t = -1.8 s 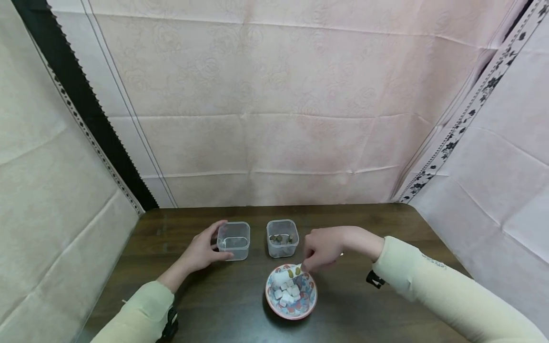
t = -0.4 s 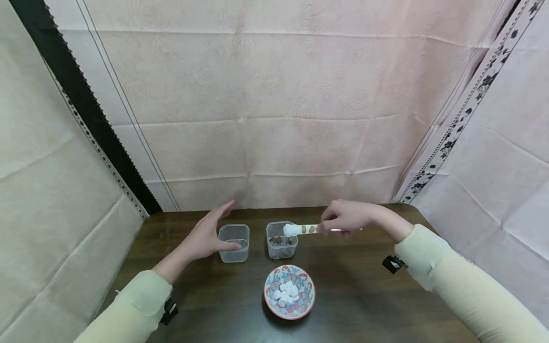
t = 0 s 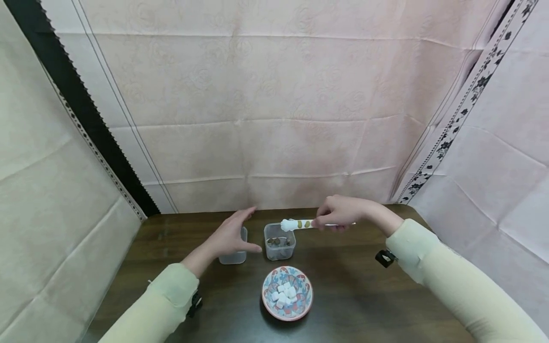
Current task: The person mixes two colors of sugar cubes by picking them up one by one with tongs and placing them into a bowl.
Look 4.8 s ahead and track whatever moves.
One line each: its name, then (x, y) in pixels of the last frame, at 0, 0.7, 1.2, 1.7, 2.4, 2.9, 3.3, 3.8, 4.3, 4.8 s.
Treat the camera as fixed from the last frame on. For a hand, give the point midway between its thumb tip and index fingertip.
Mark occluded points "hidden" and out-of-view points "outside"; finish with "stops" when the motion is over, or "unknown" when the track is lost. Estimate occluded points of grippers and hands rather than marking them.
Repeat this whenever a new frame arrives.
white patterned tongs: (308, 224) (297, 227) (289, 231) (285, 233) (284, 235) (283, 236) (283, 236) (291, 230) (302, 237) (302, 269)
left hand: (257, 228) (271, 235) stops
right hand: (317, 229) (307, 230) (299, 231) (297, 231) (292, 232) (289, 233) (291, 233) (302, 230) (315, 239) (316, 269)

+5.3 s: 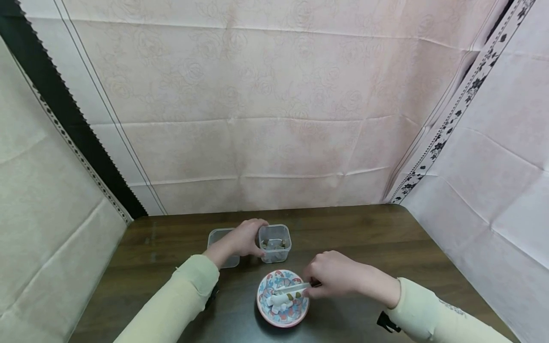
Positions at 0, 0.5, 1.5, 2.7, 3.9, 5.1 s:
white patterned tongs: (293, 293) (293, 295) (287, 234) (277, 236) (278, 242) (293, 236)
right hand: (309, 291) (307, 294) (298, 235) (285, 233) (283, 237) (307, 237)

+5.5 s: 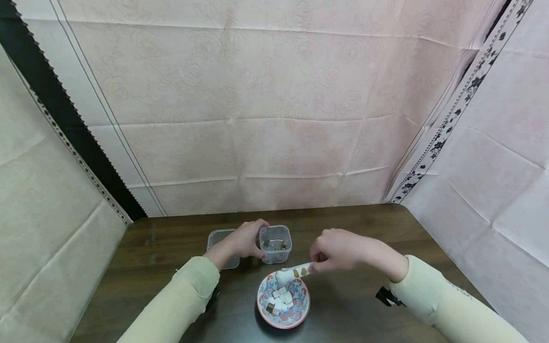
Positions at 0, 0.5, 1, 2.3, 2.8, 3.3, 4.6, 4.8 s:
white patterned tongs: (299, 272) (299, 295) (296, 270) (275, 237) (275, 239) (277, 239) (301, 270) (300, 279)
right hand: (314, 270) (317, 291) (311, 270) (284, 234) (279, 234) (283, 234) (317, 269) (315, 277)

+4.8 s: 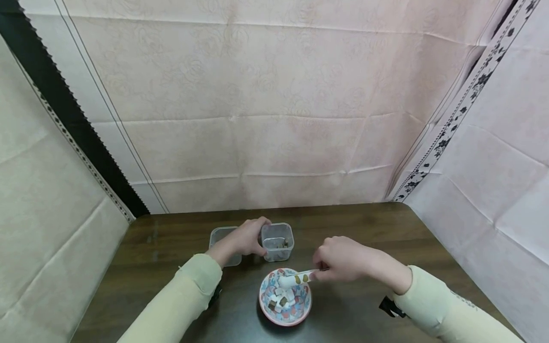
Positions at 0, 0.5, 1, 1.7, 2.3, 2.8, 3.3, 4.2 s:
white patterned tongs: (302, 277) (300, 294) (299, 293) (293, 236) (283, 235) (280, 239) stops
right hand: (318, 276) (320, 290) (318, 289) (307, 237) (295, 234) (290, 237) (283, 233) (283, 235)

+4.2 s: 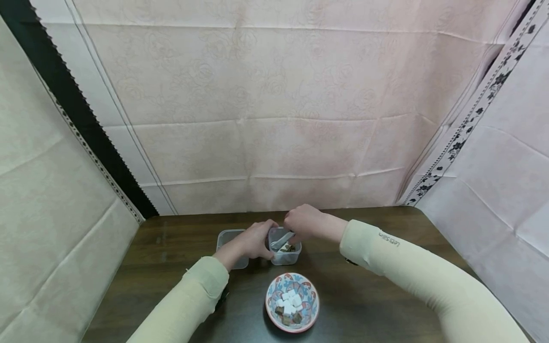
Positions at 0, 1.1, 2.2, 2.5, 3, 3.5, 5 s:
white patterned tongs: (285, 241) (284, 243) (305, 244) (312, 265) (313, 285) (314, 264) (292, 235)
brown sugar cube: hidden hidden (285, 251) (290, 275) (290, 300) stops
right hand: (291, 239) (292, 238) (322, 245) (328, 265) (330, 285) (331, 265) (305, 234)

